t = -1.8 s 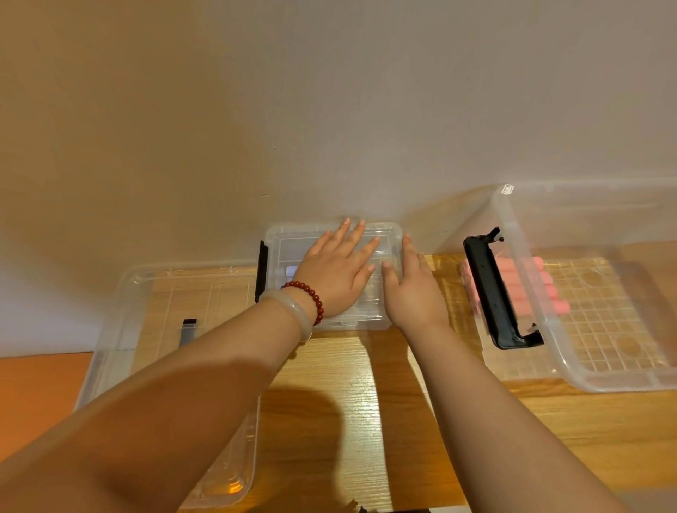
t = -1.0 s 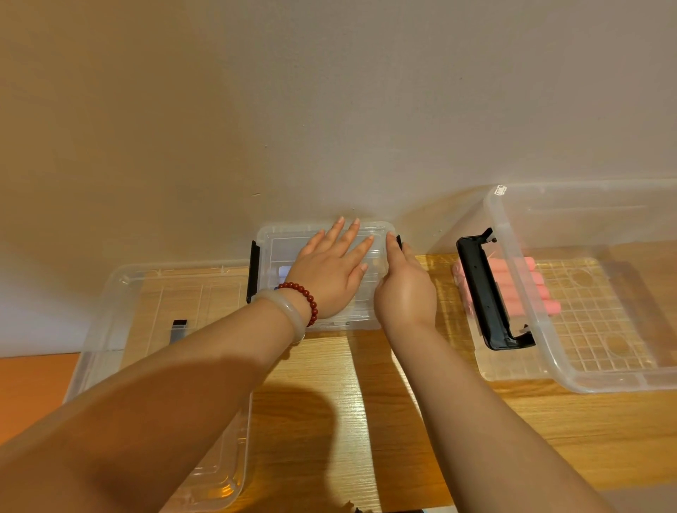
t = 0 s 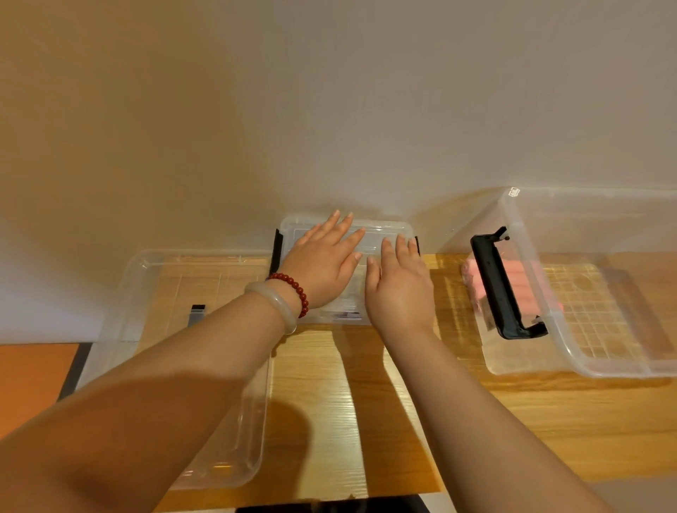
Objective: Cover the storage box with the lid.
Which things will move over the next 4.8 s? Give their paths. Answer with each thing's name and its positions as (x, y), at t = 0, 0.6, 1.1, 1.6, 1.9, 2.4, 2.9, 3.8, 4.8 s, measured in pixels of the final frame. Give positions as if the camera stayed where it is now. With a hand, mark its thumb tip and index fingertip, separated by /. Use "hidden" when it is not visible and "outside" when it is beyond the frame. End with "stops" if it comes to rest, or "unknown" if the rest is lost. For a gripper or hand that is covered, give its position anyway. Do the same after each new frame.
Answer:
large clear plastic lid with black handle: (190, 349) (190, 349) (187, 359) (178, 378) (175, 368) (205, 341) (298, 303) (428, 199) (589, 189)
left hand: (358, 249)/(362, 222) (208, 312)/(217, 278) (189, 361)/(194, 323) (188, 354)/(196, 314) (187, 322)/(189, 276) (198, 245)/(214, 221) (261, 150)/(254, 167) outside/(409, 15) (582, 14)/(613, 0)
right hand: (373, 254)/(388, 234) (224, 342)/(243, 318) (254, 385)/(264, 344) (252, 378)/(247, 341) (255, 345)/(229, 305) (279, 288)/(236, 258) (365, 171)/(364, 180) (547, 2)/(526, 28) outside

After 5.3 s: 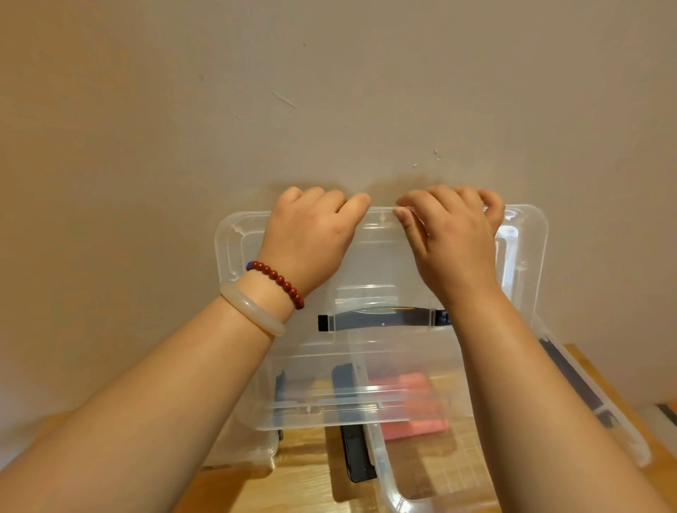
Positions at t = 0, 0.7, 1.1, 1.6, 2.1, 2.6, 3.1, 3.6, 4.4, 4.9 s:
large clear plastic lid with black handle: (385, 317) (536, 307) (570, 332) (568, 399) (517, 419) (493, 408) (485, 390) (488, 386) (491, 393) (490, 392)
left hand: (333, 214)/(348, 208) (538, 234)/(506, 224) (594, 340)/(539, 292) (589, 417)/(549, 362) outside/(516, 454) outside/(475, 415) (466, 427)/(424, 366) (466, 419)/(430, 363) (463, 416)/(419, 359) (461, 411)/(416, 355)
right hand: (401, 200)/(403, 203) (524, 249)/(545, 219) (572, 323)/(604, 317) (602, 410)/(554, 361) (512, 442)/(490, 385) (473, 394)/(457, 375) (464, 380)/(448, 361) (471, 378)/(454, 361) (474, 382)/(457, 366) (460, 401)/(440, 360)

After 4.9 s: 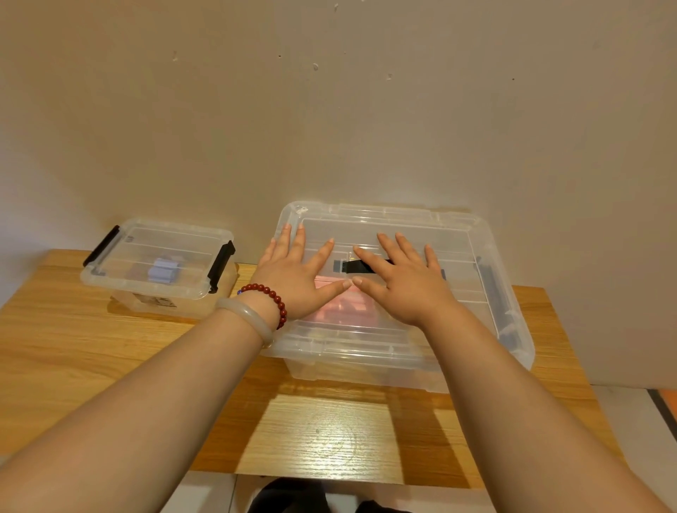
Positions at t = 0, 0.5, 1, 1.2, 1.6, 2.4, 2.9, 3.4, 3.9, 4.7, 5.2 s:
large clear plastic lid with black handle: (389, 276) (394, 274) (398, 273) (396, 275) (376, 270) (343, 259) (347, 259) (350, 258) (360, 260) (406, 277) (406, 277)
left hand: (349, 281)/(333, 235) (344, 275)/(334, 234) (346, 269)/(338, 233) (342, 265)/(336, 231) (273, 243)/(275, 224) (246, 242)/(260, 232) (268, 240)/(270, 222) (270, 235)/(274, 217) (286, 238)/(280, 216) (392, 248)/(389, 224) (454, 261)/(446, 236)
right hand: (355, 276)/(355, 244) (361, 270)/(360, 244) (365, 273)/(365, 244) (364, 271)/(365, 244) (295, 253)/(306, 221) (286, 238)/(292, 216) (285, 239)/(291, 215) (283, 236)/(291, 215) (293, 232)/(301, 213) (409, 254)/(417, 230) (468, 277)/(484, 251)

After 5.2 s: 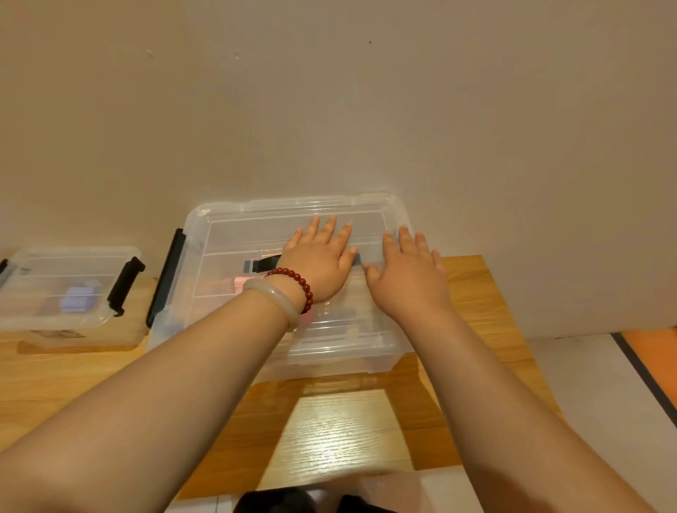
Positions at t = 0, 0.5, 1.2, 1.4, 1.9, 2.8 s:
large clear plastic lid with black handle: (296, 273) (296, 273) (248, 272) stops
left hand: (353, 244)/(348, 219) (313, 249)/(316, 222) (334, 242)/(334, 216) (336, 234)/(338, 210) stops
right hand: (369, 259)/(387, 229) (336, 264)/(356, 232) (337, 253)/(370, 222) (340, 250)/(370, 221) (355, 251)/(381, 226) (360, 258)/(375, 217)

